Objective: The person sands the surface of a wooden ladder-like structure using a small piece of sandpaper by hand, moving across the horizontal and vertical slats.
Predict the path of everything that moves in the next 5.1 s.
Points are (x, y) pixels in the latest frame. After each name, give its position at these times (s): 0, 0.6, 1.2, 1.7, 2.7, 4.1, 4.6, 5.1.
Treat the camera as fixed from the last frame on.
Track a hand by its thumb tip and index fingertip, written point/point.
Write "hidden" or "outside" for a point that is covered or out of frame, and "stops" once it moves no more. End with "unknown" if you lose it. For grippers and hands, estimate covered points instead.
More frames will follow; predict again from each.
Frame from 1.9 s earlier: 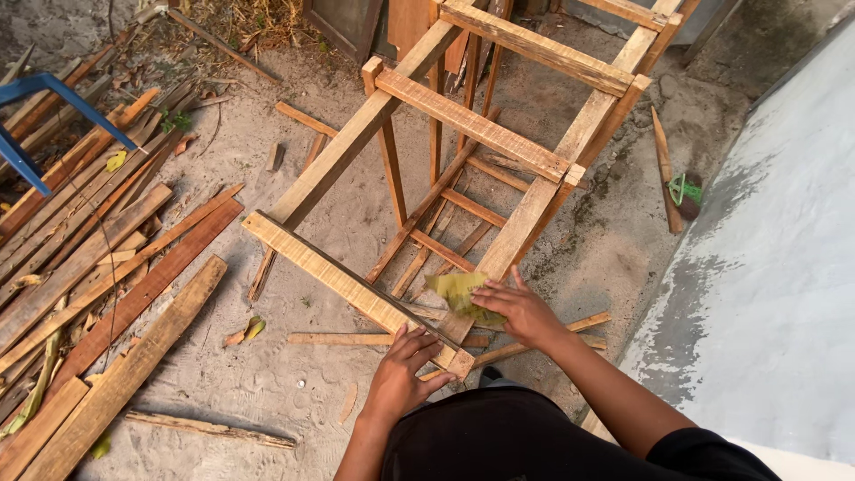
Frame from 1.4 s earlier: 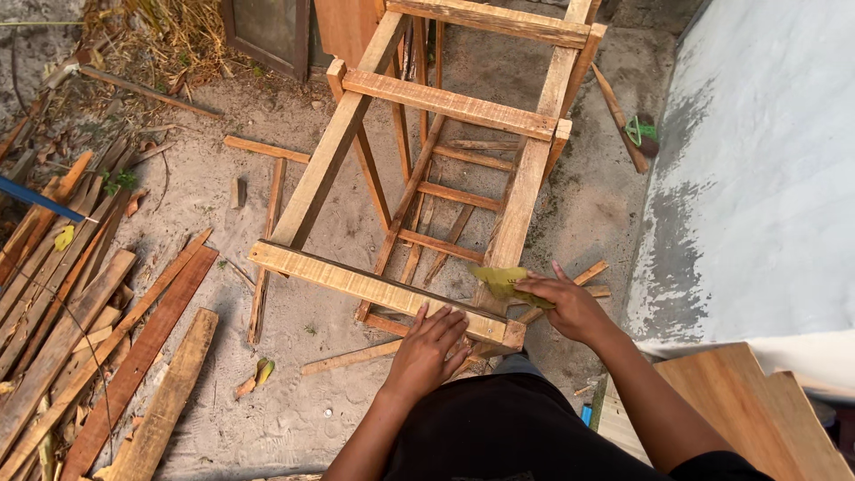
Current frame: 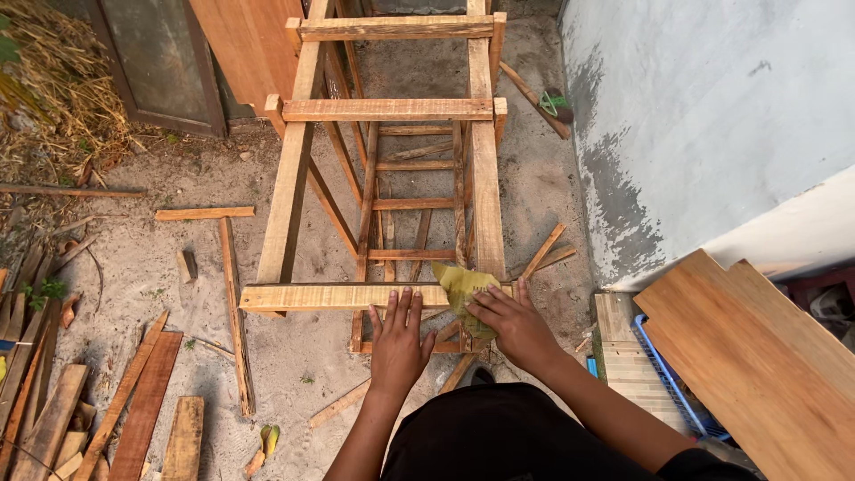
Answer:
yellow-green piece of sandpaper: (468, 297) (463, 301) (483, 293) (483, 291) (424, 293) (407, 281) (404, 287) (404, 289)
left hand: (433, 332)/(415, 295) (434, 332)/(417, 297) (423, 341)/(420, 302) (406, 329)/(403, 295) (392, 348)/(390, 298) (358, 334)/(347, 295) (354, 316)/(349, 287) (352, 314)/(339, 284)
right hand: (507, 321)/(475, 303) (501, 331)/(469, 309) (501, 333)/(481, 301) (492, 335)/(473, 301) (438, 331)/(420, 301) (424, 326)/(401, 292) (425, 334)/(400, 301) (427, 334)/(400, 300)

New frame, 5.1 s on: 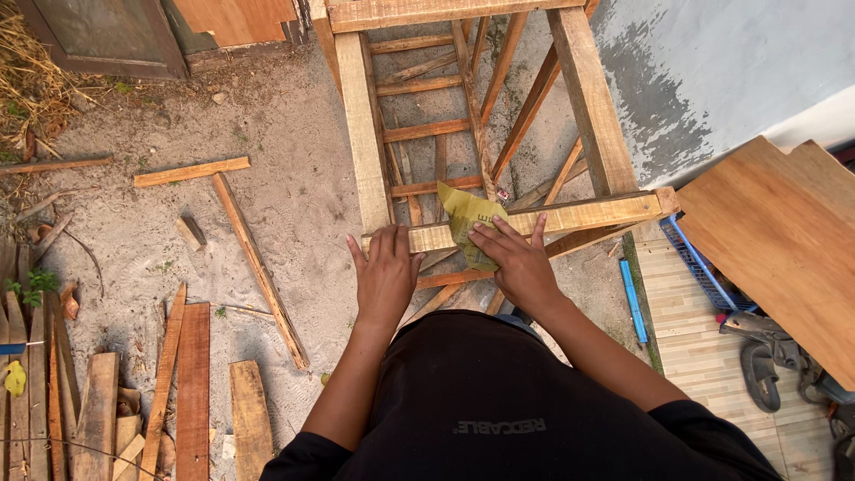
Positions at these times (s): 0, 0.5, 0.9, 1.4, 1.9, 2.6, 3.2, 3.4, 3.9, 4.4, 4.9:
yellow-green piece of sandpaper: (473, 222) (426, 213) (414, 215) (412, 215) (419, 214) (492, 208) (537, 200) (543, 202) (587, 197) (586, 201) (617, 195)
left hand: (423, 256)/(402, 227) (416, 257)/(381, 231) (416, 257)/(383, 227) (411, 261)/(357, 222) (411, 264)/(390, 232) (481, 262)/(462, 228) (503, 260)/(488, 223) (509, 258)/(494, 220) (519, 254)/(507, 217) (517, 255)/(508, 219) (516, 259)/(508, 224)
right hand: (504, 264)/(472, 234) (443, 233)/(424, 220) (437, 241)/(417, 226) (417, 244)/(410, 229) (442, 234)/(421, 224) (517, 226)/(497, 220) (563, 220)/(540, 211) (567, 224)/(547, 215) (608, 222)/(583, 214) (616, 229)/(585, 210) (643, 220)/(611, 202)

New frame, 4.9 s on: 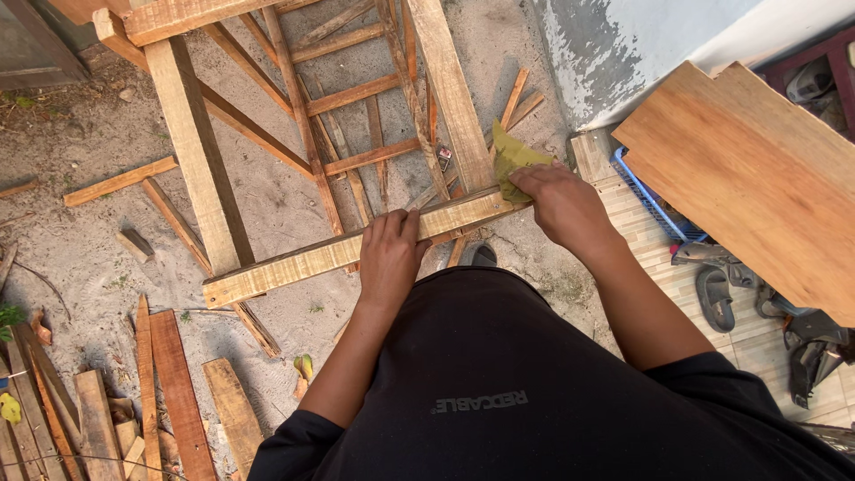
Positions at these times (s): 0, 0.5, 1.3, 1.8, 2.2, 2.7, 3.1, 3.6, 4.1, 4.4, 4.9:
yellow-green piece of sandpaper: (517, 164) (524, 182) (484, 199) (450, 189) (433, 205) (403, 198) (372, 226) (381, 207) (375, 205) (375, 207) (352, 234)
left hand: (426, 245)/(411, 211) (430, 244)/(417, 211) (432, 240)/(419, 208) (408, 245)/(394, 215) (373, 253)/(362, 219) (349, 276)/(333, 249) (352, 288)/(332, 247) (346, 280)/(321, 244) (343, 276)/(318, 240) (339, 283)/(320, 248) (304, 279)/(301, 261)
right hand: (546, 189)/(513, 173) (548, 225)/(514, 198) (513, 235)/(481, 220) (464, 224)/(441, 200) (456, 235)/(431, 210) (411, 242)/(390, 221) (401, 260)/(370, 242) (414, 251)/(384, 227) (398, 247)/(365, 225) (390, 258)/(362, 227) (357, 272)/(339, 248)

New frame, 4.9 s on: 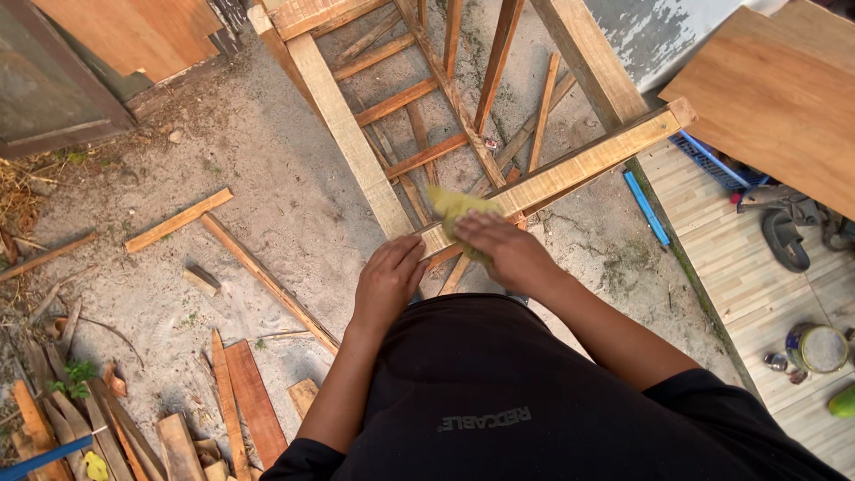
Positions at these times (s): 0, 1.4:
yellow-green piece of sandpaper: (462, 214) (437, 243)
left hand: (425, 263)/(421, 245) (420, 277)/(408, 261)
right hand: (471, 250)/(451, 229) (461, 282)/(427, 261)

